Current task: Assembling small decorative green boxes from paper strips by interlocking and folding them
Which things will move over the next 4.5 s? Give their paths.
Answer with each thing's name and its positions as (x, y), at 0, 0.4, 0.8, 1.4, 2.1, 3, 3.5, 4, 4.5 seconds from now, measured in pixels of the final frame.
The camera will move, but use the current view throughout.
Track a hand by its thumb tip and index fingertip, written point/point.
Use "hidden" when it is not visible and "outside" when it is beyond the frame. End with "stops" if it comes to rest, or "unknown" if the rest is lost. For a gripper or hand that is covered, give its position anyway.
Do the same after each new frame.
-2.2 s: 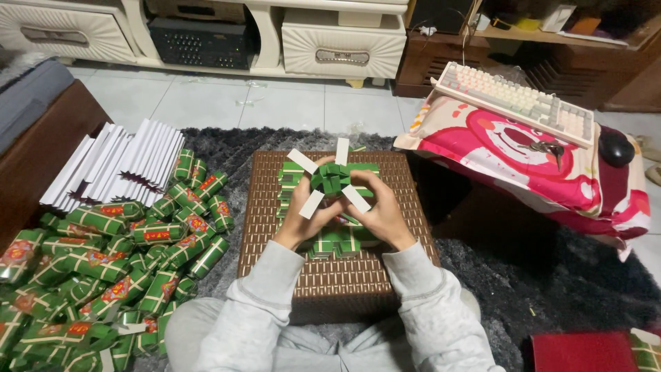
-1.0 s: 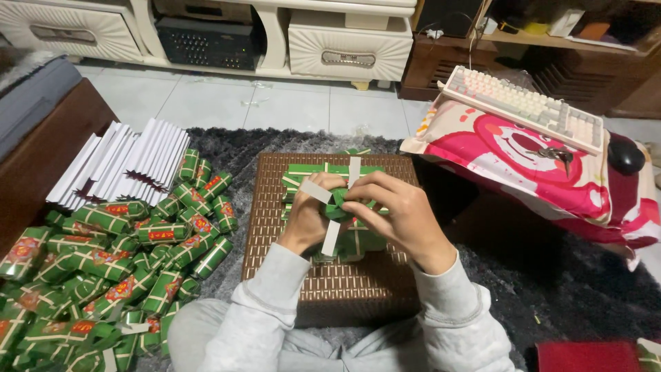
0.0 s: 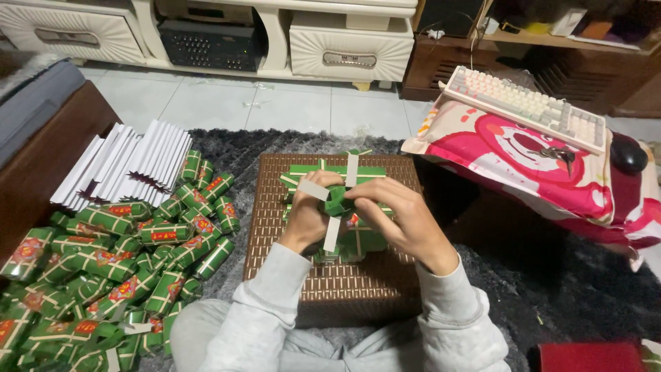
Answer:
green paper box with long strips: (336, 204) (310, 185) (307, 182) (318, 185) (326, 181) (339, 199) (341, 193) stops
left hand: (356, 213)/(345, 185) (331, 180)/(329, 171) (288, 154)/(315, 167) (296, 156)/(328, 167) (350, 212)/(331, 187) (359, 226)/(345, 188) (350, 212)/(326, 175) (357, 211)/(331, 180) (361, 214)/(356, 186)
right hand: (357, 202)/(344, 199) (380, 171)/(361, 156) (354, 194)/(346, 191) (332, 207)/(335, 187) (351, 211)/(357, 205) (369, 188)/(359, 176) (365, 189)/(354, 180) stops

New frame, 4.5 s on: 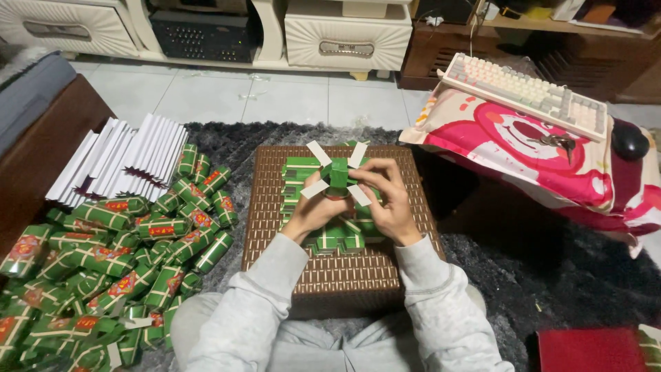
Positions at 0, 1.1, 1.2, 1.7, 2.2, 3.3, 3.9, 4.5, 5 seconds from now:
green paper box with long strips: (338, 184) (336, 184) (336, 185) (337, 186) (339, 184) (352, 187) (348, 189) (351, 188) (348, 182)
left hand: (358, 205)/(353, 177) (361, 204)/(354, 186) (362, 205)/(352, 181) (340, 195)/(299, 173) (339, 182)/(328, 177) (347, 185)/(349, 175) (353, 177)/(347, 172) (352, 183)/(348, 172) (347, 170)/(343, 169)
right hand: (361, 184)/(350, 172) (350, 195)/(348, 171) (353, 195)/(347, 174) (359, 190)/(351, 172) (354, 185)/(348, 171) (363, 178)/(368, 168) (366, 178)/(365, 170) (367, 182)/(360, 176) (372, 166)/(365, 159)

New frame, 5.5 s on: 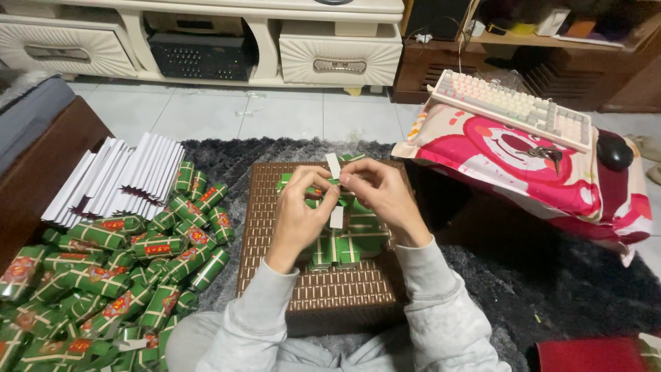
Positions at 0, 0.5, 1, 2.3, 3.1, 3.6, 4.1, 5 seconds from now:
green paper box with long strips: (337, 199) (339, 202) (341, 202) stops
left hand: (335, 188)/(331, 191) (334, 188)/(330, 193) (343, 194)/(338, 200) (334, 191)/(337, 197) (344, 199)/(343, 205) (335, 193)/(338, 199) (339, 217)/(340, 194) (345, 213)/(349, 197)
right hand: (342, 181)/(343, 171) (348, 185)/(344, 174) (347, 185)/(341, 177) (348, 194)/(346, 178) (357, 199)/(352, 182) (351, 202)/(346, 187) (350, 199)/(345, 183) (353, 201)/(348, 180)

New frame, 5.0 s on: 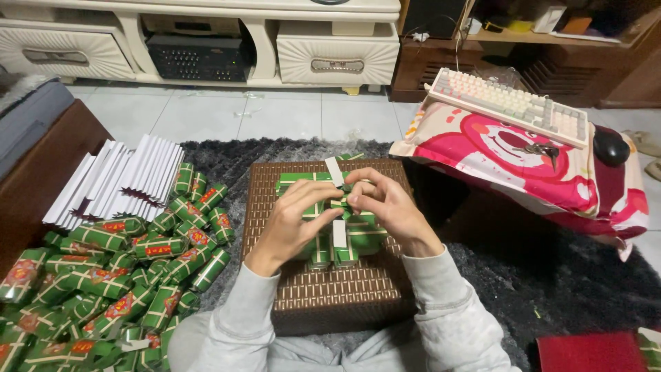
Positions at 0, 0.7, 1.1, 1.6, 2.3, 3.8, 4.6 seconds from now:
left hand: (341, 211)/(345, 195) (336, 204)/(321, 194) (335, 196)/(322, 202) (333, 199)/(336, 197) (342, 208)/(338, 201) (337, 203)/(333, 182) (338, 205)/(334, 175)
right hand: (349, 200)/(344, 178) (341, 198)/(338, 193) (342, 195)/(341, 190) (345, 202)/(343, 198) (349, 204)/(345, 196) (348, 204)/(348, 194) (350, 209)/(352, 190)

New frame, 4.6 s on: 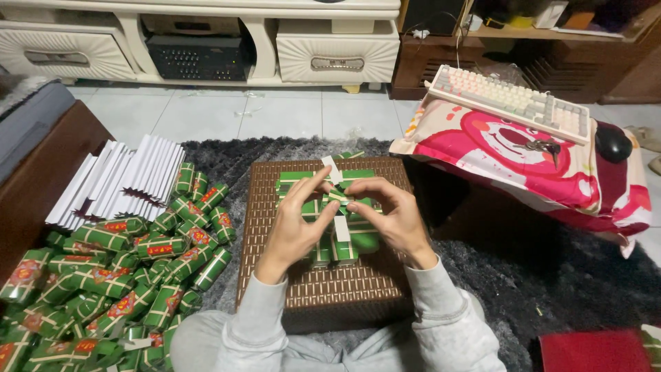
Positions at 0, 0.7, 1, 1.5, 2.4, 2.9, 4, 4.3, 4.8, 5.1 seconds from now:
green paper box with long strips: (338, 206) (337, 203) (337, 203) (333, 206) (338, 169) (331, 189) (335, 204) (335, 205) (333, 192) (328, 190)
left hand: (337, 203)/(333, 173) (335, 212)/(331, 180) (342, 222)/(331, 176) (345, 230)/(325, 171) (358, 175)/(276, 129) (348, 196)/(315, 164) (326, 189)/(327, 179) (324, 190)/(327, 181) (334, 190)/(330, 182) (337, 202)/(335, 196)
right hand: (349, 207)/(351, 188) (354, 200)/(345, 183) (352, 205)/(342, 185) (347, 202)/(336, 192) (363, 167)/(365, 144) (343, 184)/(359, 159) (348, 191)/(344, 185) (349, 192)/(343, 188) (345, 193)/(341, 189) (342, 189)/(341, 179)

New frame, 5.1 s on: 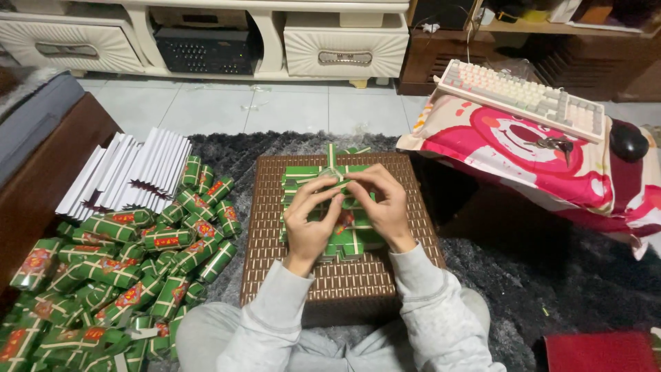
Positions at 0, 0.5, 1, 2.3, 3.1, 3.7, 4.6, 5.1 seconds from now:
green paper box with long strips: (335, 184) (335, 185) (334, 185) (333, 182) (329, 180) (334, 168) (342, 196) (341, 192)
left hand: (343, 196)/(341, 190) (342, 204)/(339, 200) (341, 206)/(337, 207) (346, 207)/(344, 195) (341, 209)/(344, 195) (309, 183)/(295, 172) (357, 229)/(332, 184) (340, 210)/(331, 187)
right hand: (348, 183)/(348, 173) (349, 191)/(346, 185) (350, 199)/(348, 193) (353, 198)/(349, 191) (355, 200)/(353, 191) (359, 193)/(358, 186) (347, 211)/(350, 186) (347, 206)/(341, 184)

